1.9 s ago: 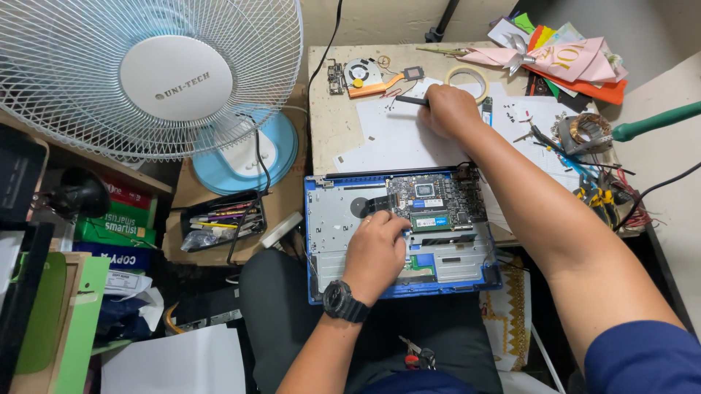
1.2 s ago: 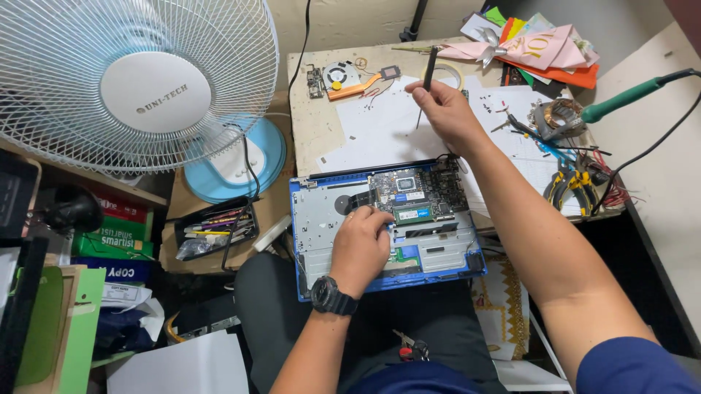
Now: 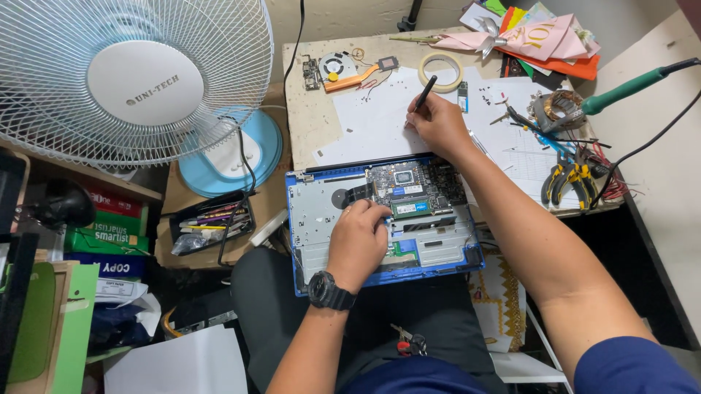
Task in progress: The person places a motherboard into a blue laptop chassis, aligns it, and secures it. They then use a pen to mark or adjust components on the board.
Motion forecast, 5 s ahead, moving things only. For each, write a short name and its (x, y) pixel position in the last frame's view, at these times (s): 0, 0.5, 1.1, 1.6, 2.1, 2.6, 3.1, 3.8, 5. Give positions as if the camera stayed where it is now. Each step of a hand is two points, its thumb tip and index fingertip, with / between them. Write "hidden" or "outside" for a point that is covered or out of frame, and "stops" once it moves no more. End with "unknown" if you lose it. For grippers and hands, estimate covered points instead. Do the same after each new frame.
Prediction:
black precision screwdriver: (421, 101) (420, 102) (428, 98) (420, 105) (411, 113) (441, 100) (461, 200) (456, 207) (443, 209)
left hand: (380, 222)/(389, 215) (379, 223)/(388, 215) (380, 221)/(389, 214) (378, 223)/(387, 215) (378, 223)/(387, 215) (380, 223)/(388, 215) (421, 241)/(429, 220) (444, 266)/(436, 235) (439, 264)/(430, 246)
right hand: (410, 116)/(412, 112) (409, 118)/(410, 114) (416, 113)/(418, 109) (408, 117)/(411, 114) (407, 121)/(408, 117) (424, 111)/(426, 108) (449, 208)/(447, 204) (445, 213)/(442, 206) (439, 214)/(439, 207)

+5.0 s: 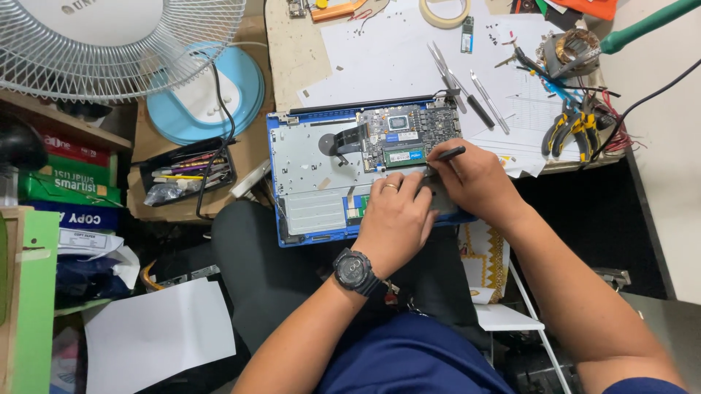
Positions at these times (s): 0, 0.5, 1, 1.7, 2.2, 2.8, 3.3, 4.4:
black precision screwdriver: (440, 158) (445, 151) (444, 152) (448, 155) (446, 152) (463, 142) (465, 144) (470, 135)
left hand: (433, 216)/(425, 198) (434, 218)/(428, 197) (436, 215)/(428, 195) (430, 169)/(422, 163) (430, 166)/(420, 129) (434, 197)/(435, 180) (435, 199)/(436, 178) (434, 207)/(430, 177)
right hand: (436, 163)/(437, 155) (435, 157)/(436, 152) (432, 159)/(438, 152) (429, 157)/(452, 163) (430, 163)/(451, 152) (459, 143)/(453, 120) (455, 149)/(447, 126) (455, 141)/(452, 132)

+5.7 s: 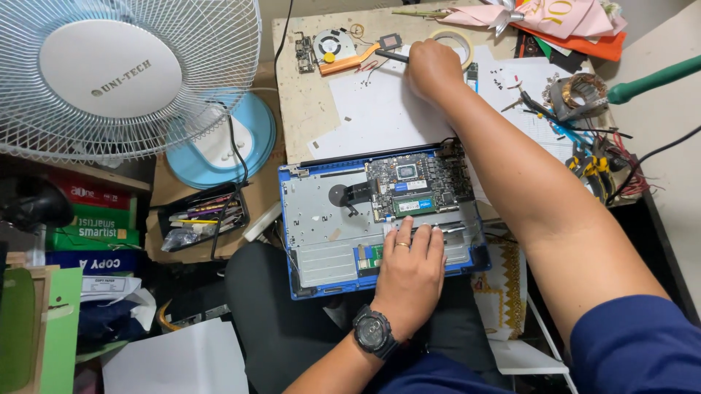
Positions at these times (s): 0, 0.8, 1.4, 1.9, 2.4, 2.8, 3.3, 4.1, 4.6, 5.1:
black precision screwdriver: (405, 60) (479, 174) (533, 157) (519, 171) (517, 173) (510, 175) (505, 175) (485, 184) (517, 168) (504, 185)
right hand: (419, 63)/(420, 62) (481, 179)/(485, 174) (510, 163)/(499, 163) (498, 170)/(500, 167) (498, 171)/(498, 168) (493, 173)/(494, 171) (489, 174)/(490, 171) (481, 182)/(482, 174) (495, 171)/(495, 167) (485, 185)/(485, 182)

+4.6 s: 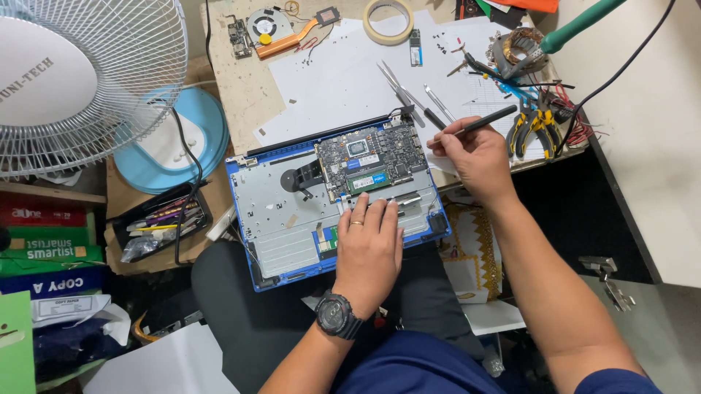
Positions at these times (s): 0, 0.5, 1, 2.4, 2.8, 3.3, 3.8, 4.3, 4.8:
black precision screwdriver: (464, 130) (453, 149) (441, 154) (440, 132) (443, 136) (439, 130) (441, 110) (354, 23) (346, 30)
left hand: (399, 231)/(394, 203) (399, 231)/(394, 203) (399, 230)/(393, 203) (441, 142)/(433, 121) (381, 174)/(374, 152) (366, 191)/(357, 180) (364, 191)/(357, 176) (361, 187)/(357, 179) (361, 184)/(356, 179)
right hand: (444, 136)/(444, 133) (435, 151)/(434, 148) (430, 156)/(430, 150) (459, 137)/(459, 100) (433, 141)/(428, 99) (428, 136)/(427, 108) (422, 120)/(423, 110) (350, 32)/(354, 28) (349, 37)/(354, 33)

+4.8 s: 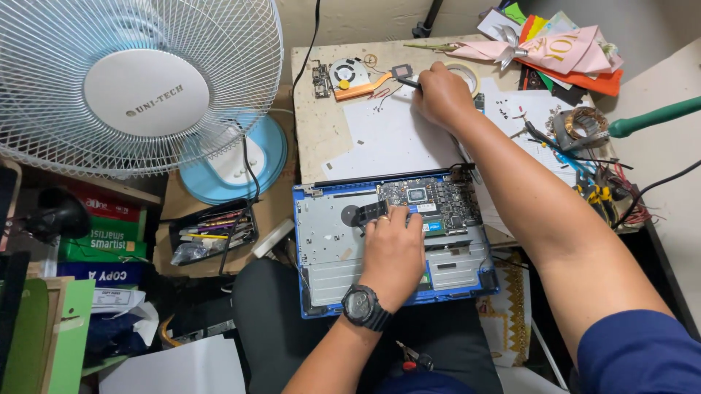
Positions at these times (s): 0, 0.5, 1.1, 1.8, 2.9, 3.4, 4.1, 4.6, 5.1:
black precision screwdriver: (418, 86) (436, 122) (427, 120) (479, 168) (488, 181) (483, 184) (477, 186) (488, 183) (491, 177)
left hand: (421, 233)/(416, 228) (422, 235)/(417, 228) (422, 235)/(418, 226) (422, 237)/(418, 225) (422, 236)/(418, 225) (422, 236)/(418, 224) (422, 236)/(417, 224) (431, 227)/(421, 221) (451, 210)/(454, 192)
right hand: (420, 93)/(425, 90) (425, 130)/(430, 125) (427, 126)/(434, 125) (470, 175)/(475, 171) (477, 184)/(471, 171) (478, 189)/(467, 173) (478, 192)/(465, 176) (481, 191)/(467, 174) (480, 185)/(475, 169)

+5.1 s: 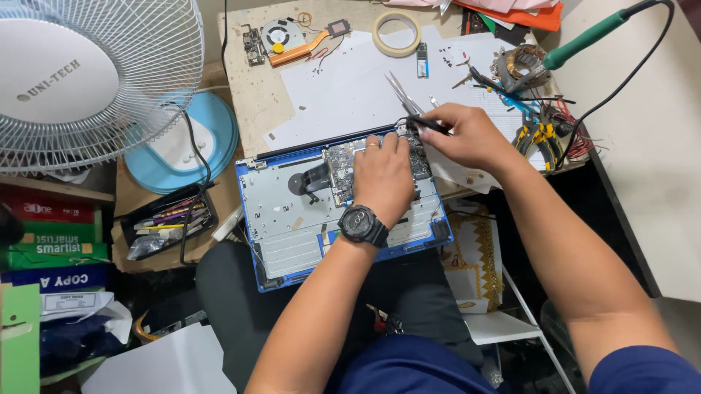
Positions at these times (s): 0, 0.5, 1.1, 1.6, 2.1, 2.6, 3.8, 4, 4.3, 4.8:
black precision screwdriver: (437, 127) (448, 97) (438, 97) (426, 96) (421, 94) (425, 98) (430, 95) (427, 98) (425, 98) (444, 87)
left hand: (400, 164)/(402, 146) (399, 168)/(403, 144) (400, 168)/(403, 145) (398, 168)/(403, 144) (398, 167)/(403, 144) (398, 167)/(403, 143) (397, 167)/(401, 142) (397, 167)/(400, 140) (398, 166)/(400, 139) (401, 140)/(402, 136)
right hand: (427, 136)/(421, 121) (442, 103)/(449, 76) (432, 106)/(450, 56) (415, 101)/(426, 58) (415, 99)/(419, 53) (407, 107)/(421, 64) (418, 101)/(419, 63) (415, 105)/(415, 71) (421, 103)/(418, 70) (439, 86)/(451, 46)

